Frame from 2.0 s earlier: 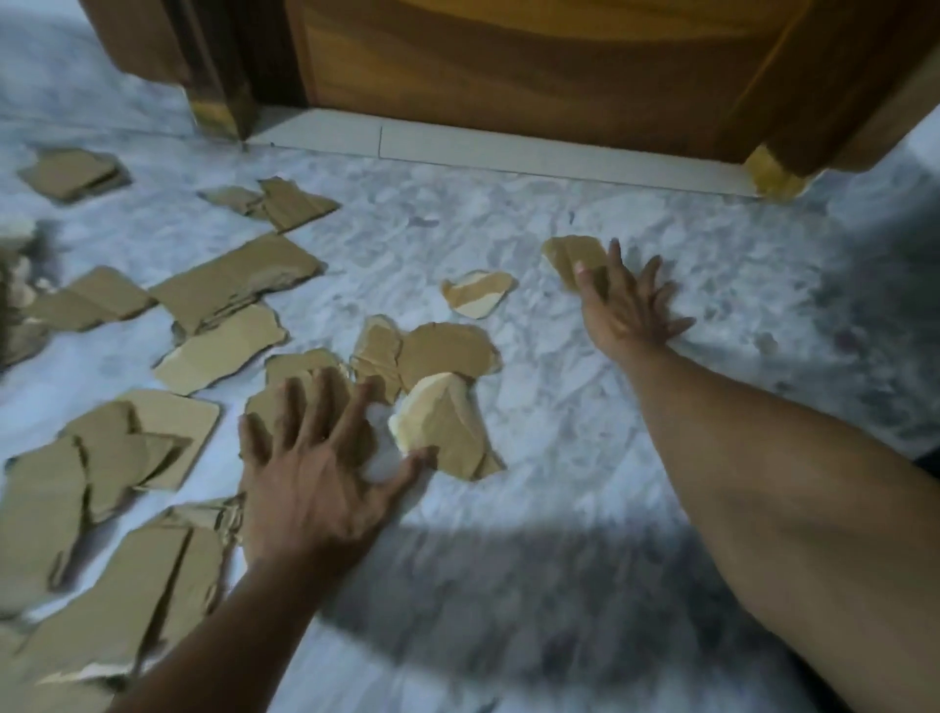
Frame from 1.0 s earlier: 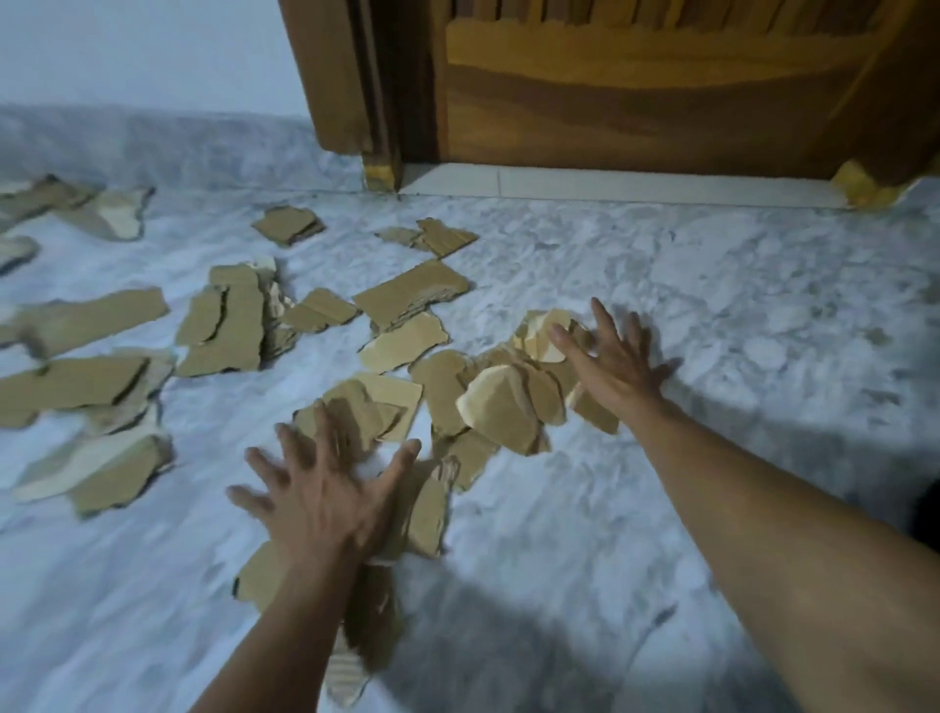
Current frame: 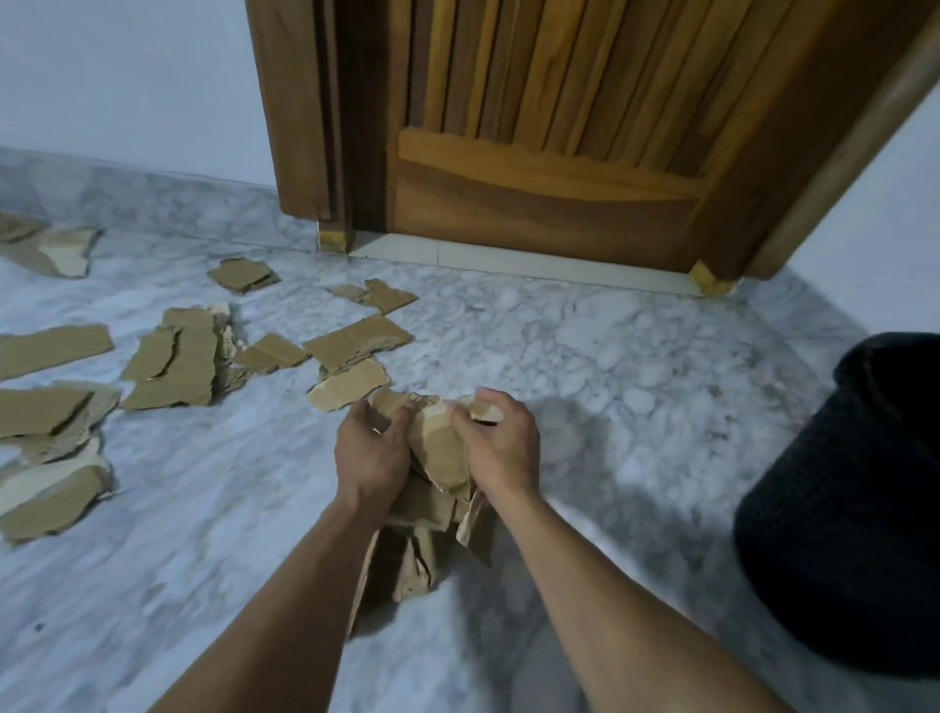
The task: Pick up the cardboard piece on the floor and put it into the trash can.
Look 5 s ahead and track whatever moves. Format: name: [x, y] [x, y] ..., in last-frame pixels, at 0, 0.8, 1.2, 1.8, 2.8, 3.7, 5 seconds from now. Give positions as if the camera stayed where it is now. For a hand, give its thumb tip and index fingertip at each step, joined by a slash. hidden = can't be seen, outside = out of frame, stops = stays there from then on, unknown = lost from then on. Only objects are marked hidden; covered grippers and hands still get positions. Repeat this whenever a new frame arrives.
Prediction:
black mesh trash can: [852, 507] [852, 507] [899, 522] [733, 403] [589, 322] stops
bunch of torn cardboard pieces: [433, 456] outside [579, 304] stops
left hand: [410, 393]/[387, 409] outside [929, 378]/[911, 322] [677, 288]/[659, 277] [337, 380]/[328, 382] outside outside
right hand: [451, 402]/[472, 391] outside outside outside/[930, 367] [548, 245]/[561, 181] [136, 537]/[216, 465] outside

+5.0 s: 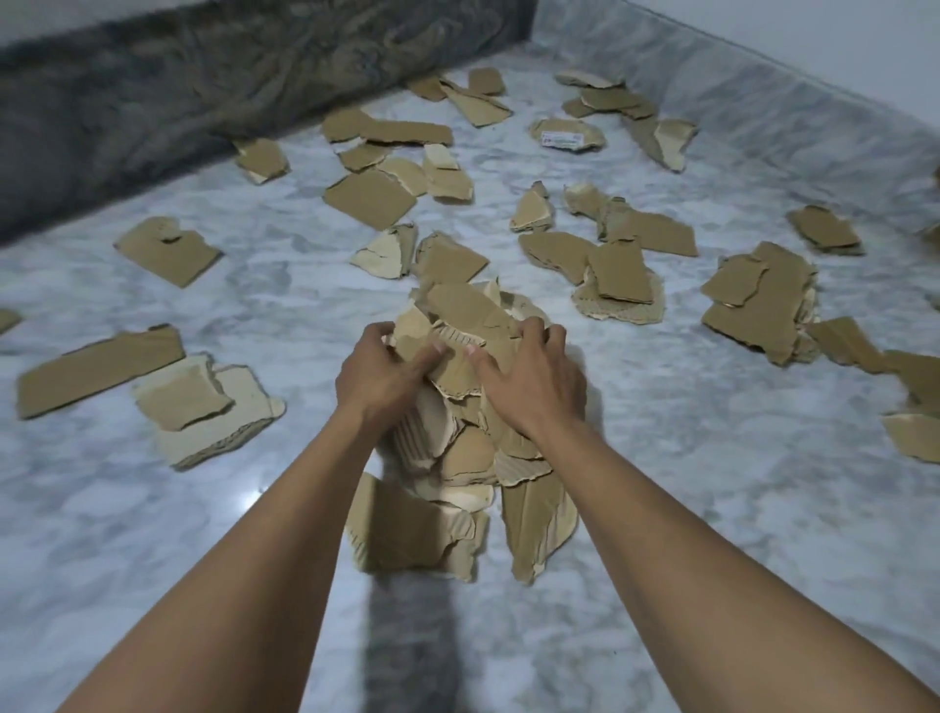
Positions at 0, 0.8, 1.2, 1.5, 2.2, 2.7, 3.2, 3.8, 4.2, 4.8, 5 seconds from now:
bunch of torn cardboard pieces: [463, 390] outside outside outside stops
bunch of torn cardboard pieces: [764, 301] [764, 301] [764, 301] [764, 301] [764, 301] [764, 301] [784, 303] [787, 320] [810, 377] [828, 444] [814, 445]
left hand: [442, 338]/[397, 329] outside unknown
right hand: [475, 345]/[520, 331] outside unknown

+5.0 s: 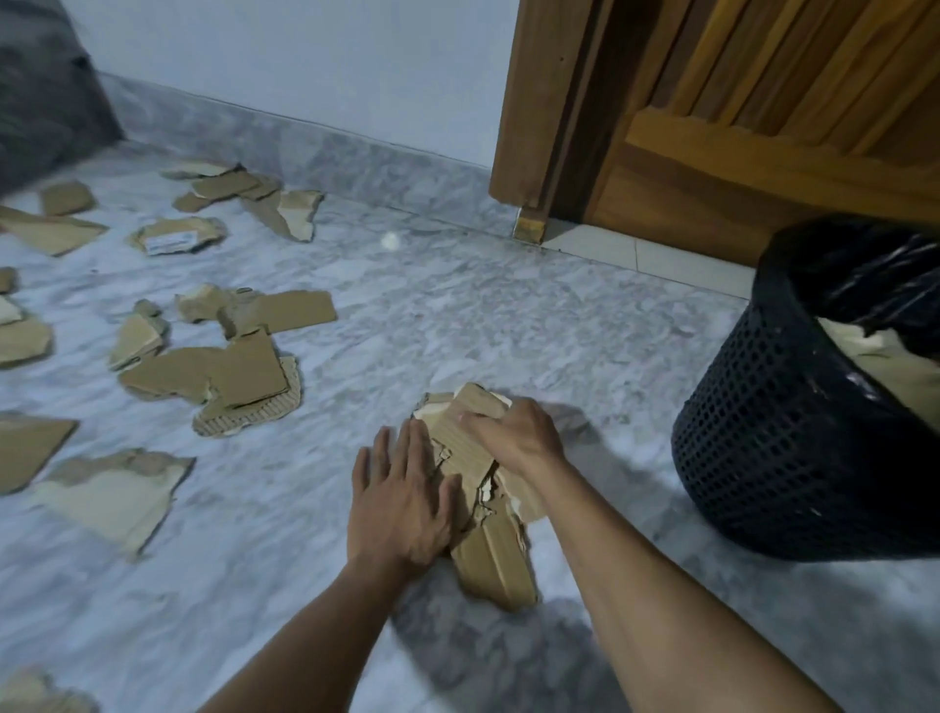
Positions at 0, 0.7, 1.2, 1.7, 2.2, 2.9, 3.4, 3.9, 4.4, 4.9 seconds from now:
bunch of torn cardboard pieces: [470, 456] [502, 358] outside outside stops
bunch of torn cardboard pieces: [232, 372] [232, 372] [232, 372] [232, 372] [232, 372] [232, 372] [215, 417] [217, 456] [247, 471] [262, 504]
left hand: [452, 472]/[413, 422] [496, 331]/[458, 327] outside outside [448, 436]/[427, 399] [132, 648]/outside [201, 491]/[147, 439] [194, 478]/[86, 422] [115, 471]/[24, 457] [126, 477]/[97, 489]
right hand: [453, 414]/[497, 409] [546, 324]/[558, 308] outside outside [596, 304]/[594, 259] [261, 551]/[314, 478] [225, 334]/[261, 301] [168, 400]/[185, 376] [242, 426]/[317, 395] [161, 480]/[238, 456]

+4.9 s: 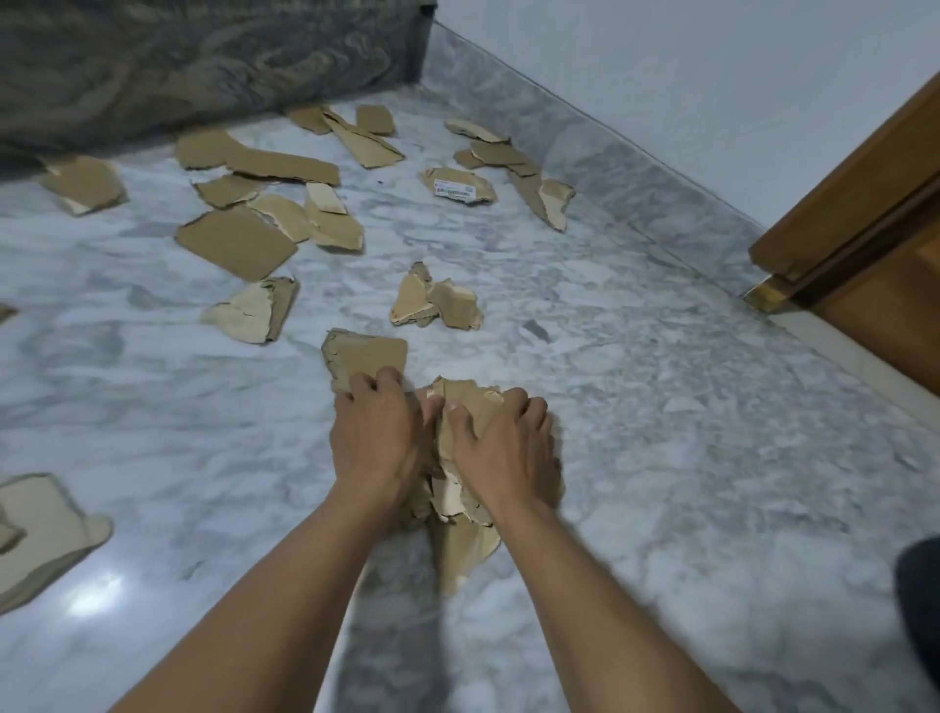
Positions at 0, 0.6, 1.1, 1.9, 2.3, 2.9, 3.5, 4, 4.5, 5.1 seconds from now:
black mesh trash can: [921, 603] [921, 603] [921, 603] [906, 526] [837, 470] [645, 309] [695, 362] stops
bunch of torn cardboard pieces: [452, 448] [529, 426] outside [841, 291] [841, 291] [841, 291] [841, 291] [841, 291] hidden hidden
bunch of pale and brown cardboard pieces: [41, 532] [41, 532] [41, 532] [41, 532] [41, 532] [41, 532] [41, 532] [41, 532] outside outside
left hand: [433, 389]/[393, 386] [579, 369]/[550, 367] outside outside outside [794, 250]/[790, 210] [836, 263]/[755, 214] [272, 487]/[211, 415] [8, 500]/outside outside
right hand: [458, 403]/[505, 407] [602, 375]/[629, 379] outside outside outside outside outside [456, 585]/[511, 494] [264, 511]/[340, 422] outside/[18, 394]

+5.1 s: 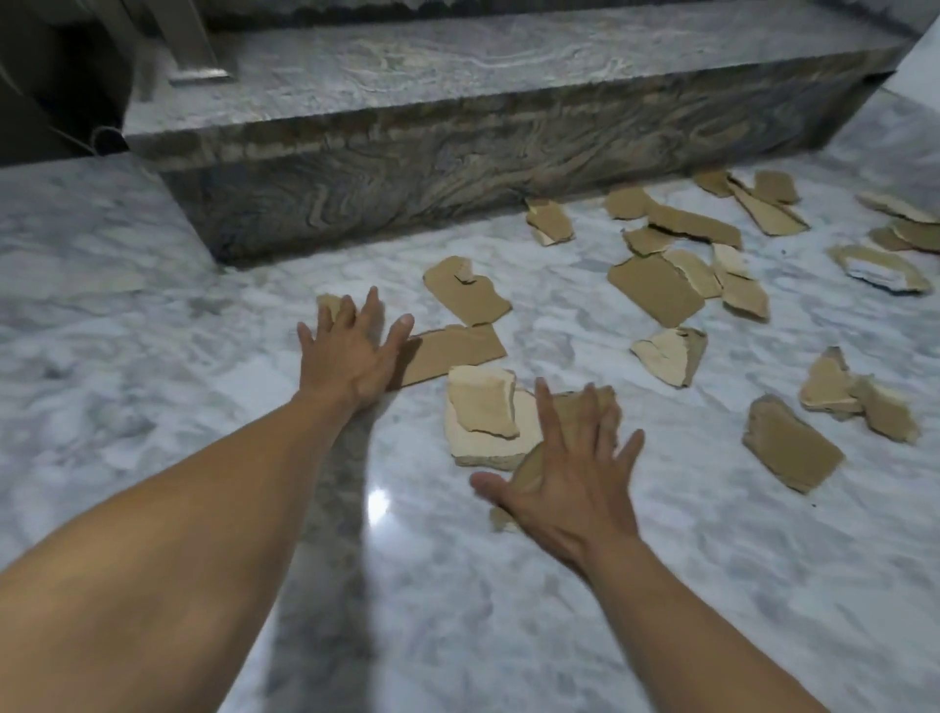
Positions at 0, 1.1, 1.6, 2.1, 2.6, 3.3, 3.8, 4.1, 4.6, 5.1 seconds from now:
small stack of brown cardboard pieces: [433, 353] [518, 320] [545, 356] [550, 360] [553, 361] [545, 364] outside outside outside outside
bunch of pale and brown cardboard pieces: [507, 419] [630, 373] [616, 384] [631, 415] [612, 446] [671, 436] outside outside outside outside
left hand: [407, 318]/[372, 287] [560, 326]/[520, 290] [603, 362]/[535, 346] [610, 361]/[531, 345] [578, 345]/[524, 354] [569, 338]/[514, 362] outside unknown
right hand: [479, 469]/[548, 377] [609, 371]/[659, 307] [619, 379]/[673, 337] [629, 386]/[697, 360] [600, 402]/[670, 391] [679, 389]/[744, 356] outside unknown

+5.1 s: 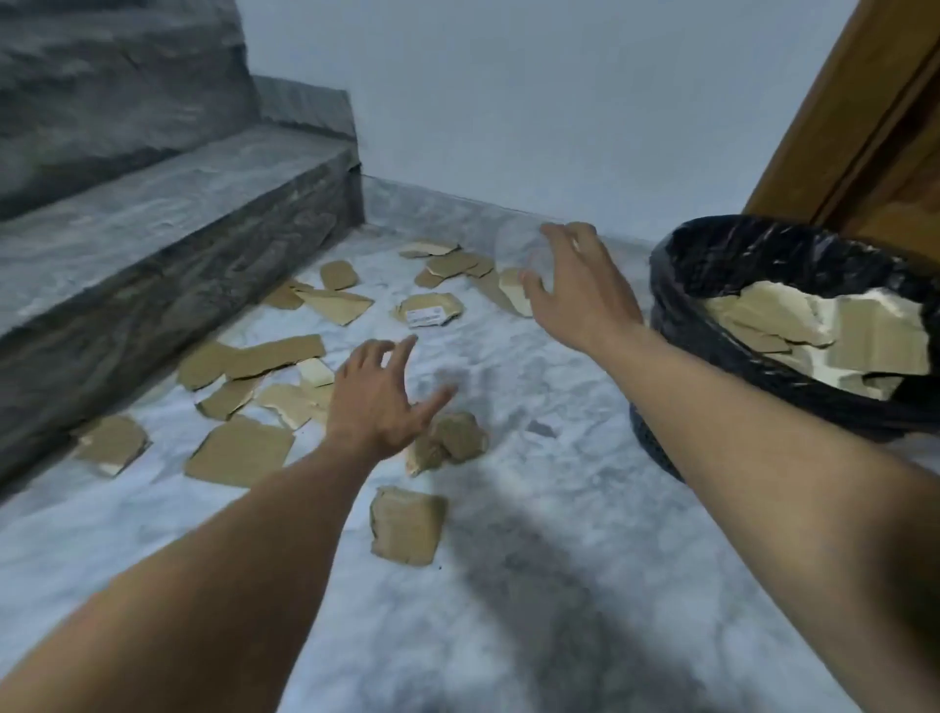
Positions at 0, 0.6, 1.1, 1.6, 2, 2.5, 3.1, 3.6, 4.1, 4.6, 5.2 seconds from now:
bunch of torn cardboard pieces: [261, 404] [263, 406] [218, 391] [245, 409] [349, 442] [362, 449] [376, 457] [466, 293] [810, 218] [751, 318] [751, 318]
left hand: [451, 383]/[414, 339] [264, 446]/[182, 387] [222, 409]/[153, 386] [233, 419]/[187, 393] [339, 456]/[295, 415] [359, 459]/[313, 407] [358, 440]/[342, 411] [464, 271]/[434, 230] [832, 186]/[796, 157] [561, 285]/[556, 273] [398, 498]/[338, 449]
right hand: [527, 265]/[545, 225] [304, 425]/[354, 369] [213, 383]/[229, 329] [230, 394]/[254, 357] [333, 427]/[378, 383] [357, 438]/[394, 401] [383, 482]/[387, 402] [488, 319]/[495, 231] [830, 234]/[873, 150] [677, 256]/[697, 225] [416, 493]/[440, 448]

